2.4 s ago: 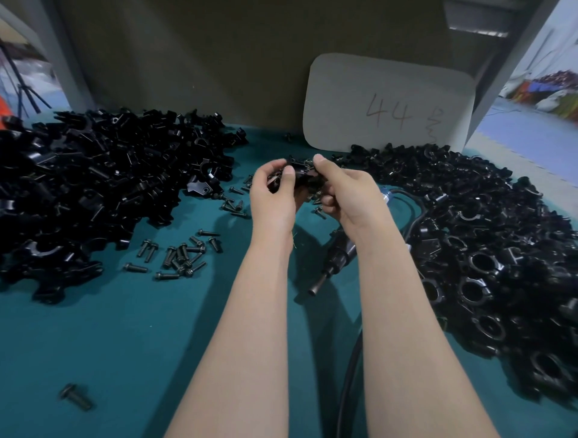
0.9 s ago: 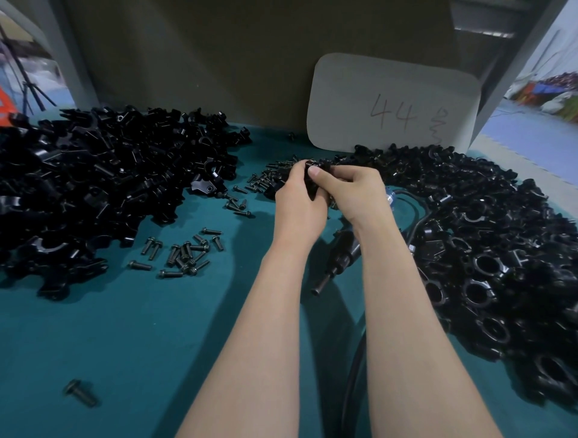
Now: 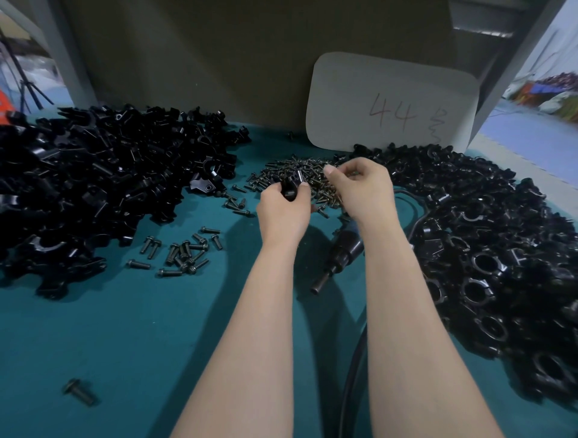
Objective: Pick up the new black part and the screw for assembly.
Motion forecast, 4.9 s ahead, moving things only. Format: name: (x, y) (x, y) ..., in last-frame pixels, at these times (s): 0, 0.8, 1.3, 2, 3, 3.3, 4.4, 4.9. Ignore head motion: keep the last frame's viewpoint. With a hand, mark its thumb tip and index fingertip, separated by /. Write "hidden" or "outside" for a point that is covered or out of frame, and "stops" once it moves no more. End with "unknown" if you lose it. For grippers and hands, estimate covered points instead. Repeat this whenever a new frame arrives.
black clamp assembly: (292, 185) (304, 192) (304, 191) (301, 188) (276, 182) (281, 179) (281, 170) (277, 171)
small metal screw: hidden hidden hidden hidden (311, 181) (297, 183) hidden (299, 177)
left hand: (301, 181)/(304, 190) (322, 186)/(305, 204) (320, 182)/(304, 203) (312, 186)/(308, 201) (278, 170)/(275, 175) (286, 171)/(284, 174) (296, 167)/(285, 162) (290, 165)/(282, 170)
right hand: (326, 165)/(332, 179) (322, 176)/(318, 174) (316, 175)/(313, 175) (326, 156)/(320, 185) (309, 179)/(312, 177) (300, 189)/(303, 185) (303, 167)/(304, 187) (302, 178)/(297, 171)

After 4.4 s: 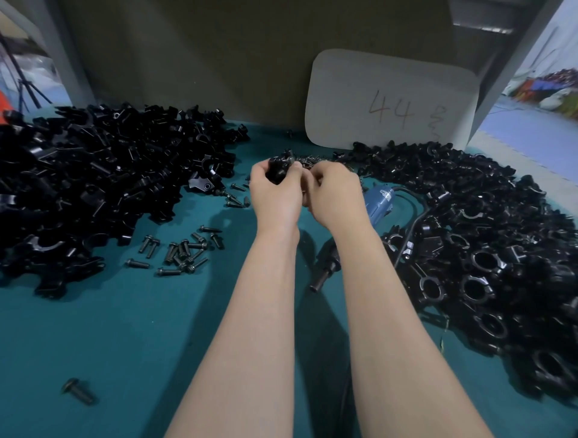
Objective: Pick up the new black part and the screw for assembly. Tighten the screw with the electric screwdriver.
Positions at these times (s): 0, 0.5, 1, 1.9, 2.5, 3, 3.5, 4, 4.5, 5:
blue electric screwdriver: (368, 217) (368, 217) (368, 217) (355, 234) (384, 167) (391, 173) (397, 178) (401, 167) (398, 170) (396, 169)
black clamp assembly: (280, 168) (275, 170) (279, 166) (285, 185) (258, 181) (270, 191) (275, 193) stops
left hand: (295, 165)/(283, 160) (288, 163)/(280, 168) (296, 162)/(290, 163) (289, 170)/(291, 178) (269, 174)/(251, 189) (281, 187)/(272, 197) (285, 196)/(275, 205) (285, 203)/(276, 216) (285, 197)/(272, 208) (284, 196)/(271, 207)
right hand: (302, 165)/(303, 185) (301, 176)/(296, 169) (302, 164)/(300, 171) (325, 213)/(357, 204) (381, 152)/(395, 155) unknown

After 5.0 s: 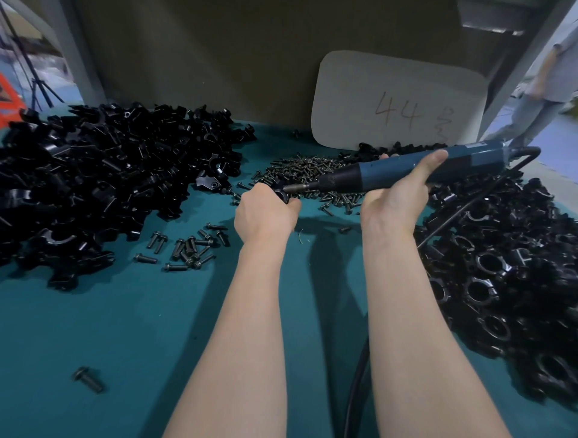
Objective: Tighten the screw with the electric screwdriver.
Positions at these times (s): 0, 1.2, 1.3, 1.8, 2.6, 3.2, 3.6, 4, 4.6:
blue electric screwdriver: (402, 170) (425, 156) (429, 155) (446, 144) (412, 155) (403, 151) (397, 137) (394, 136) (389, 127)
black clamp assembly: (279, 194) (289, 240) (292, 240) (297, 241) (262, 184) (256, 184) (255, 187) stops
left hand: (290, 196)/(277, 206) (307, 225)/(291, 236) (311, 227)/(297, 237) (314, 230)/(300, 240) (271, 176)/(271, 183) (267, 175)/(268, 183) (267, 180)/(266, 186) (262, 184)/(263, 192) (263, 183)/(263, 193)
right hand: (440, 154)/(415, 161) (458, 143)/(416, 136) (464, 138)/(422, 136) (492, 127)/(442, 118) (446, 128)/(422, 128) (435, 126)/(420, 139) (410, 119)/(412, 119) (402, 117)/(408, 111) (388, 102)/(393, 102)

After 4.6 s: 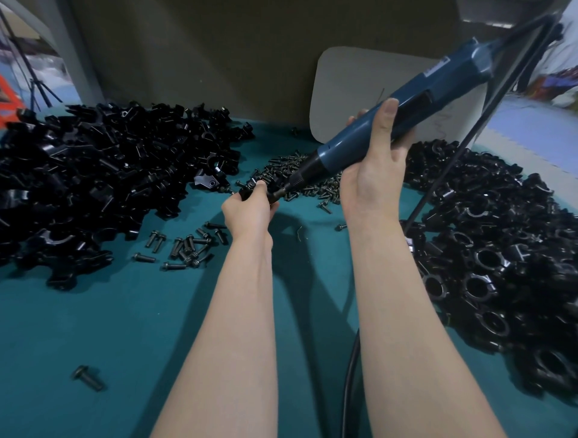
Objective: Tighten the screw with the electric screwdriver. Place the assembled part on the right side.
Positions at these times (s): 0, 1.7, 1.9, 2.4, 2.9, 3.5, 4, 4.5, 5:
blue electric screwdriver: (384, 124) (401, 140) (353, 200) (342, 250) stops
black clamp assembly: (254, 189) (258, 180) (265, 172) (335, 168) (539, 228) hidden hidden hidden hidden
black metal bracket: (279, 184) (279, 184) hidden hidden hidden hidden hidden (324, 151) (392, 153)
left hand: (260, 181)/(260, 191) (272, 178)/(268, 179) (278, 171)/(267, 159) (350, 170)/(348, 152) (534, 241)/(542, 212) (308, 159)/(316, 152) (192, 154)/(196, 146) (313, 136)/(320, 129) (383, 157)/(385, 144)
right hand: (384, 99)/(389, 98) (432, 85)/(388, 105) (343, 180)/(376, 160) (375, 181)/(364, 182) outside/(566, 210) (379, 163)/(372, 154) (272, 188)/(269, 172) (324, 142)/(317, 146) (421, 184)/(431, 181)

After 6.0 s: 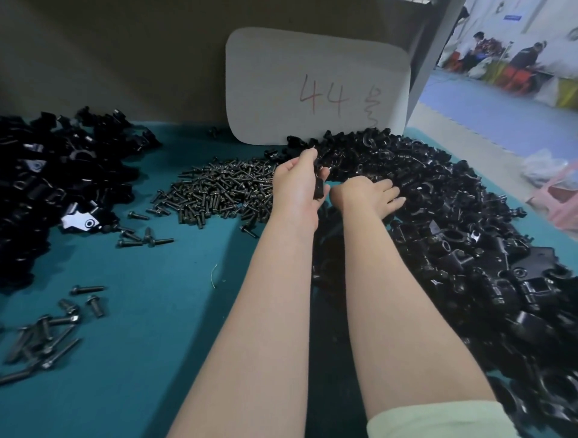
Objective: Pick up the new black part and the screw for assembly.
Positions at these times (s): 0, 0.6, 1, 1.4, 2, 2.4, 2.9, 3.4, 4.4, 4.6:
black metal bracket: (317, 179) (245, 179) (187, 229) (203, 210) (198, 201) (192, 196) (204, 193) (204, 194) (98, 200) (108, 204)
black ring clamp: hidden (323, 167) (228, 193) (239, 192) (204, 194) (201, 181) (209, 174) (209, 176) hidden hidden
left hand: (316, 153)/(314, 156) (229, 156)/(247, 156) (146, 199)/(184, 217) (206, 210)/(202, 206) (197, 210)/(202, 188) (192, 206)/(203, 184) (222, 200)/(215, 170) (205, 196)/(197, 163) (88, 181)/(95, 185) (100, 184)/(100, 190)
right hand: (346, 193)/(362, 195) (315, 157)/(325, 156) (224, 193)/(223, 181) (239, 195)/(236, 174) (209, 203)/(205, 186) (203, 193)/(214, 177) (213, 188)/(222, 173) (204, 198)/(210, 172) (149, 246)/(143, 258) (167, 225)/(169, 215)

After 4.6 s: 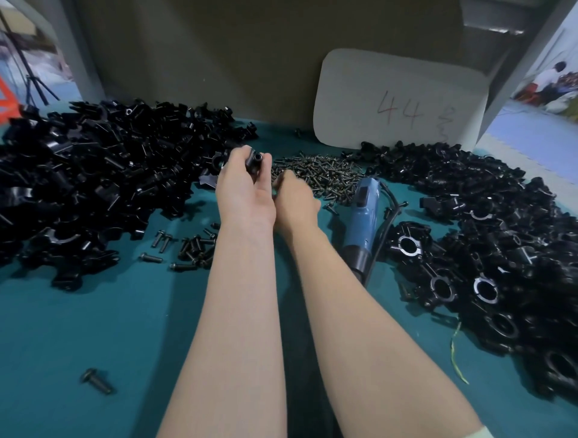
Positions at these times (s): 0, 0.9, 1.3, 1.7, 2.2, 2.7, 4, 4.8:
black metal bracket: (254, 163) (306, 183) (303, 185) (307, 185) (304, 182) (297, 180) (294, 185) (283, 179)
left hand: (253, 147)/(251, 152) (308, 185)/(303, 184) (315, 180)/(298, 184) (318, 181)/(301, 188) (314, 178)/(297, 180) (306, 174)/(291, 179) (295, 172)/(296, 181) (299, 178)/(302, 182)
right hand: (276, 190)/(275, 185) (323, 173)/(316, 173) (319, 168)/(316, 168) (318, 162)/(320, 180) (319, 167)/(315, 169) (307, 159)/(314, 178) (310, 176)/(312, 181) (304, 185)/(307, 188)

